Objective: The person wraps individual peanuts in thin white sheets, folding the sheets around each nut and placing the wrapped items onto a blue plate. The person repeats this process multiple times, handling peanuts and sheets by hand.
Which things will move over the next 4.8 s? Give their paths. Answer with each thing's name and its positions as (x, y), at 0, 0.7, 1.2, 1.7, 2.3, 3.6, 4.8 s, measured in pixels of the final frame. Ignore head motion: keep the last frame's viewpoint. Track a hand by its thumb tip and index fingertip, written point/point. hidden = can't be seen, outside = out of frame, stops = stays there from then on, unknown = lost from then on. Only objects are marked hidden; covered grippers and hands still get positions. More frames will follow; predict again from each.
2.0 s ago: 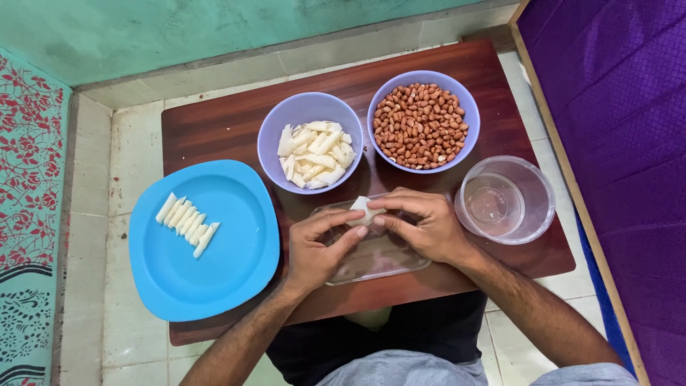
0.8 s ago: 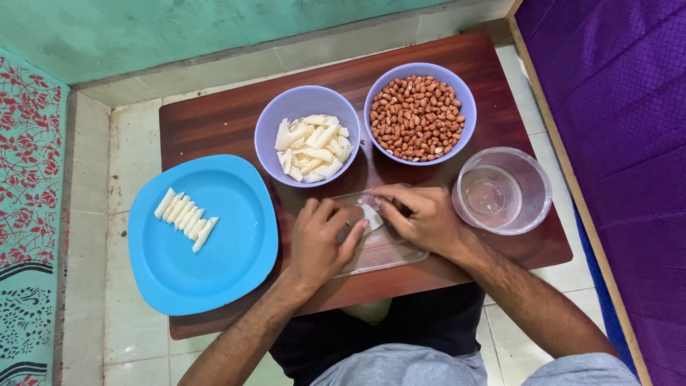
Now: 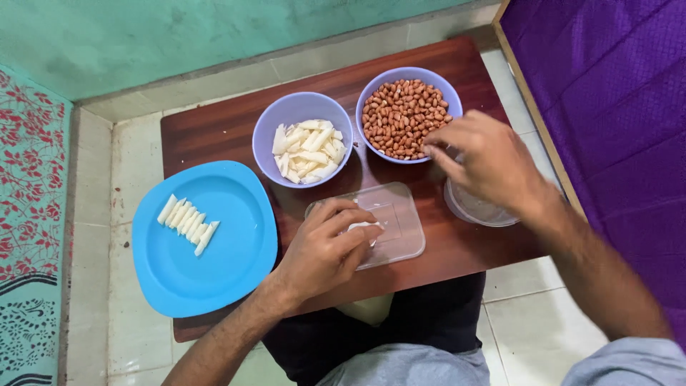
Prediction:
thin white wrapping sheet: (367, 229) (372, 233) (372, 233) (372, 233) (372, 233) (363, 230) (351, 216)
left hand: (369, 235)/(375, 236) (403, 144)/(404, 127) (405, 148)/(400, 126) (407, 123)/(409, 112) (411, 146)/(408, 106) (353, 234)/(351, 230) (343, 227)/(343, 225)
right hand: (428, 152)/(425, 144) (437, 153)/(442, 149) (429, 123)/(431, 123) (434, 104)/(434, 103) (421, 111)/(416, 113) (364, 220)/(358, 218) (360, 232)/(355, 231)

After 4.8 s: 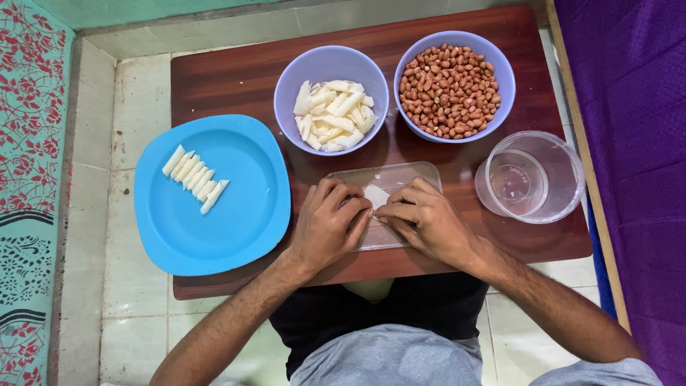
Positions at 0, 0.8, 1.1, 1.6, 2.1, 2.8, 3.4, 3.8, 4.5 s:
thin white wrapping sheet: (375, 198) (373, 191) (373, 191) stops
right hand: (385, 218)/(380, 216) (379, 212)/(384, 210) (380, 210)/(380, 209) (378, 207)/(381, 205) (375, 205)/(376, 204) (377, 207)/(377, 204) (379, 205)/(383, 201) stops

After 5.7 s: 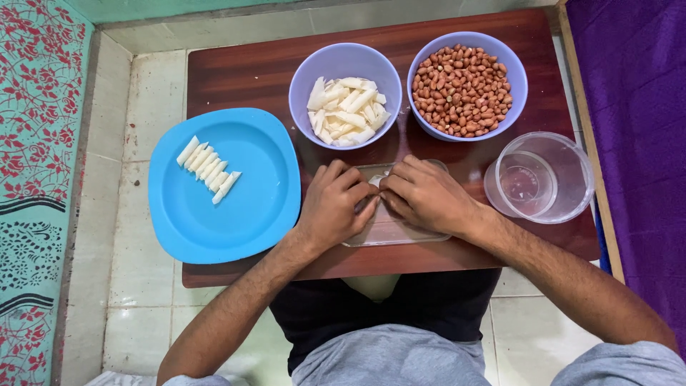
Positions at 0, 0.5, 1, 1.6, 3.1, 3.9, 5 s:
thin white wrapping sheet: (377, 181) (380, 187) (378, 187) (376, 202) (370, 202) (373, 198) hidden
right hand: (384, 194)/(391, 191) (385, 192)/(392, 191) (385, 189)/(394, 192) (380, 201)/(388, 202) (373, 204)/(379, 202) (377, 203)/(381, 201) (377, 202)/(381, 197)

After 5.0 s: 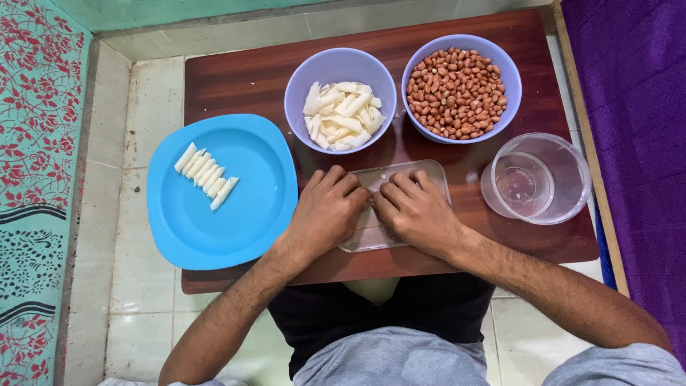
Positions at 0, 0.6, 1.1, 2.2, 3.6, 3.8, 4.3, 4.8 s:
thin white wrapping sheet: hidden (372, 188) (375, 187) (385, 215) (388, 216) (389, 215) (389, 221) hidden
left hand: (366, 202)/(360, 201) (371, 189)/(356, 192) (377, 193)/(368, 188) (389, 222)/(391, 226) (387, 220)/(378, 229) (388, 219)/(383, 224) (387, 221)/(385, 239) (383, 214)/(371, 240)
right hand: (376, 204)/(380, 200) (378, 185)/(369, 177) (380, 183)/(373, 181) (392, 218)/(387, 213) (393, 219)/(393, 213) stops

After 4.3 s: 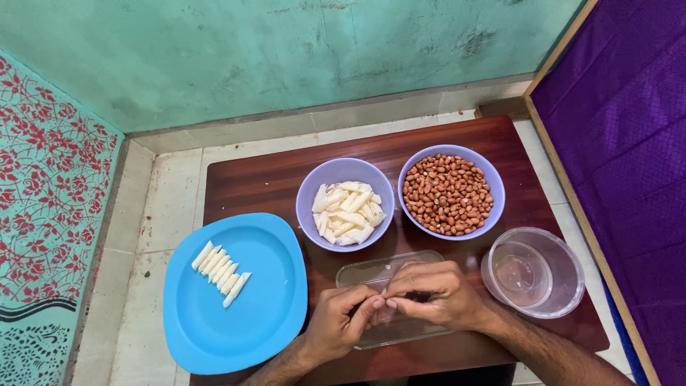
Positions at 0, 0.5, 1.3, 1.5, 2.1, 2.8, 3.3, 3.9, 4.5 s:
thin white wrapping sheet: (384, 297) hidden hidden hidden (384, 282) (380, 272) (378, 272) (374, 271) (368, 274)
left hand: (382, 298)/(381, 315) (378, 290)/(368, 316) (390, 301)/(388, 285) (389, 299)/(388, 288) (383, 288)/(383, 281) (374, 276)/(372, 272) (372, 276)/(371, 272) (371, 276)/(369, 271) (375, 279)/(364, 259)
right hand: (387, 302)/(386, 295) (388, 299)/(386, 292) (388, 296)/(393, 287) (389, 295)/(390, 289) (387, 286)/(381, 282) (387, 275)/(378, 264) (382, 280)/(381, 269) stops

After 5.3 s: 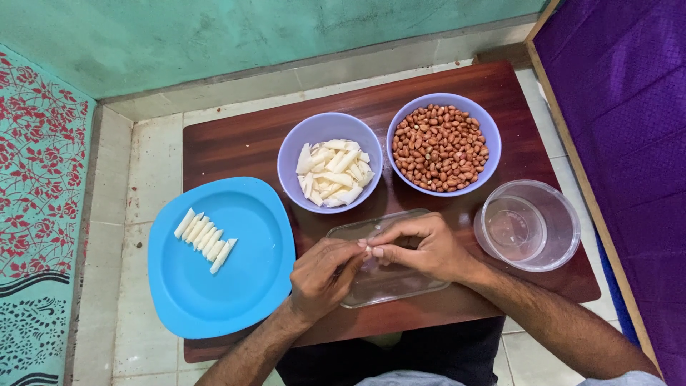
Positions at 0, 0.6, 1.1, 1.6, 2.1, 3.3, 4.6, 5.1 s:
thin white wrapping sheet: (368, 248) (371, 248) (367, 249) (367, 248) (375, 244) (375, 235) (276, 294) (227, 275)
left hand: (366, 253)/(361, 247) (373, 254)/(368, 247) (370, 260)/(358, 245) (366, 254)/(356, 239) (367, 252)/(364, 244) (376, 264)/(365, 234) (269, 301)/(271, 300) (223, 281)/(216, 276)
right hand: (374, 255)/(369, 247) (377, 250)/(374, 245) (381, 246)/(377, 242) (381, 247)/(380, 242) (375, 257)/(367, 224) (376, 240)/(371, 230) (288, 292)/(280, 294) (244, 268)/(236, 271)

